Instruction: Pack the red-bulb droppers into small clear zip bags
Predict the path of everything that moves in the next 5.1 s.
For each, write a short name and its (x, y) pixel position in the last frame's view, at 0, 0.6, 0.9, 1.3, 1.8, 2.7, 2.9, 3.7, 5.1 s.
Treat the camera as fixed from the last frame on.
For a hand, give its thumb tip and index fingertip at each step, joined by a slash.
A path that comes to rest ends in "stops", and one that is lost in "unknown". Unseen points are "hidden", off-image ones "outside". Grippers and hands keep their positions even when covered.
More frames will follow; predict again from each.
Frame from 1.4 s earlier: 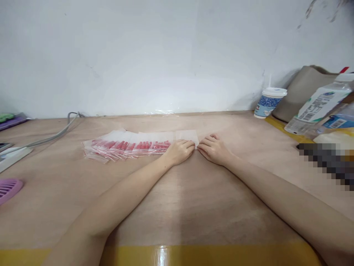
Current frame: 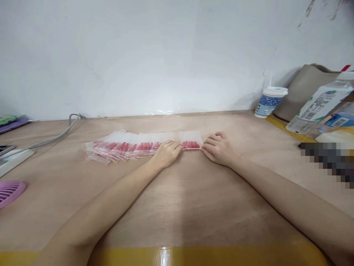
clear zip bag of red-bulb droppers: (190, 141) (223, 137) (227, 138) (227, 138) (227, 138) (227, 138) (227, 138) (227, 138) hidden
clear zip bag of red-bulb droppers: (163, 140) (165, 143) (173, 142) (188, 142) (189, 141) (188, 139) (189, 141) (188, 142) (228, 139)
clear zip bag of red-bulb droppers: (145, 144) (145, 144) (145, 144) (145, 144) (145, 144) (145, 144) (145, 144) (145, 144) (186, 141)
left hand: (184, 148)/(181, 150) (164, 154)/(167, 148) (173, 151)/(178, 149) (188, 153)/(190, 147) (182, 148)/(183, 149) (198, 147)/(195, 149) (189, 148)/(187, 150) (180, 154)/(180, 145) (186, 152)/(189, 147)
right hand: (201, 148)/(202, 148) (230, 145)/(221, 142) (213, 151)/(210, 146) (201, 146)/(203, 149) (201, 147)/(204, 151) (201, 146)/(201, 148) (203, 145)/(203, 148) (200, 146)/(196, 145) (202, 150)/(203, 148)

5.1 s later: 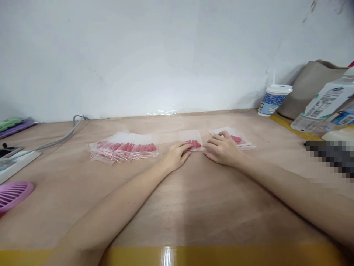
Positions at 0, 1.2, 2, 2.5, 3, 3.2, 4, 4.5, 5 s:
clear zip bag of red-bulb droppers: (190, 141) (190, 140) (191, 142) (206, 137) (234, 136) stops
clear zip bag of red-bulb droppers: (145, 145) (145, 145) (145, 145) (149, 145) (157, 148) (179, 146) (186, 142) (187, 141) (187, 139)
left hand: (190, 152)/(193, 146) (199, 147)/(196, 151) (182, 150)/(179, 151) (165, 155)/(161, 144) (171, 156)/(165, 147) (191, 156)/(187, 147) (186, 154)/(187, 144) (194, 153)/(196, 151) (197, 149)/(196, 152)
right hand: (206, 150)/(207, 148) (202, 146)/(203, 148) (205, 146)/(204, 147) (218, 137)/(211, 136) (255, 144)/(248, 138) (227, 149)/(224, 144) (201, 149)/(197, 150) (200, 147)/(199, 150) (199, 147)/(201, 150)

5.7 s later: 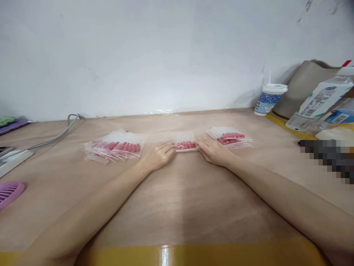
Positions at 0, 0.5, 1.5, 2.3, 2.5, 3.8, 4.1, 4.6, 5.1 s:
clear zip bag of red-bulb droppers: (185, 142) (184, 143) (226, 136) stops
clear zip bag of red-bulb droppers: (132, 144) (132, 144) (177, 143) (185, 141) (185, 142) (185, 139) (185, 140) (184, 143) (189, 139)
left hand: (174, 151)/(176, 151) (175, 156)/(173, 149) (187, 155)/(182, 144) (180, 160)/(184, 150) (181, 160)/(184, 150) (196, 149)/(195, 150) (194, 149)/(194, 150) (175, 153)/(176, 152) (151, 145)/(147, 140)
right hand: (198, 148)/(193, 148) (195, 147)/(192, 147) (228, 149)/(233, 145) (201, 152)/(195, 152) (200, 149)/(200, 153) (197, 148)/(198, 152) (197, 149)/(199, 153) (200, 149)/(200, 154) (203, 145)/(203, 147)

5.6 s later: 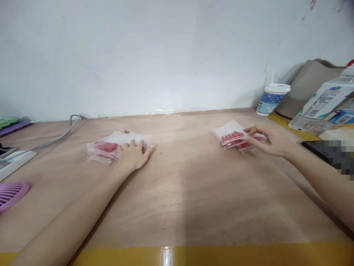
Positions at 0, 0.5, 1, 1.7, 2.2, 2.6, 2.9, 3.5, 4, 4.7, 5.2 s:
clear zip bag of red-bulb droppers: (137, 143) (184, 148) (191, 144) (192, 143) (191, 143) (189, 140) (189, 140) (189, 144) (188, 146) (225, 139) (226, 135)
clear zip bag of red-bulb droppers: hidden (165, 150) (154, 148) (139, 149) (139, 149) (139, 149) (139, 149) (139, 149) (139, 149) (148, 147) (187, 144)
left hand: (153, 146)/(144, 144) (184, 144)/(176, 135) (155, 155)/(151, 147) (188, 157)/(192, 150) (190, 157)/(192, 149) (199, 152)/(200, 151) (199, 150)/(197, 152) (181, 154)/(181, 154) (179, 157)/(179, 153) (156, 155)/(153, 146) (191, 155)/(190, 143)
right hand: (245, 138)/(248, 137) (198, 159)/(193, 148) (202, 158)/(194, 148) (205, 153)/(200, 152) (205, 150)/(204, 152) (202, 150)/(202, 151) (200, 150)/(202, 152) (202, 149)/(203, 152) (198, 153)/(196, 149) (238, 145)/(234, 141) (197, 154)/(191, 149)

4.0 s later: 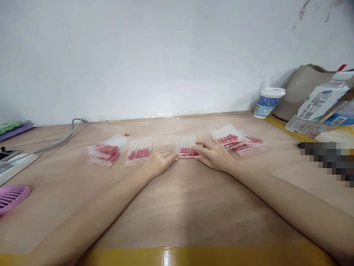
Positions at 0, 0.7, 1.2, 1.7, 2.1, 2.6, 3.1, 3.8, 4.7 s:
clear zip bag of red-bulb droppers: (187, 148) (223, 141) (224, 138) (224, 138) (224, 138) (224, 138) (224, 138) (224, 138) hidden
clear zip bag of red-bulb droppers: (139, 151) (148, 149) (186, 146) (184, 145) (184, 144) (184, 142) (184, 145) (189, 145) (212, 142)
clear zip bag of red-bulb droppers: (112, 146) (112, 146) (112, 146) (112, 146) (112, 146) (112, 146) (112, 146) (112, 146) (165, 146)
left hand: (177, 160)/(178, 156) (156, 158)/(153, 149) (190, 158)/(189, 145) (181, 159)/(186, 152) (190, 157)/(192, 152) (193, 152)/(193, 155) (176, 155)/(177, 155) (153, 151)/(151, 144) (183, 162)/(180, 149)
right hand: (197, 155)/(194, 151) (235, 147)/(232, 144) (196, 156)/(190, 151) (198, 152)/(196, 153) (196, 151)/(198, 154) (196, 152)/(196, 154) (198, 151)/(198, 155) (202, 147)/(197, 147) (222, 148)/(219, 146)

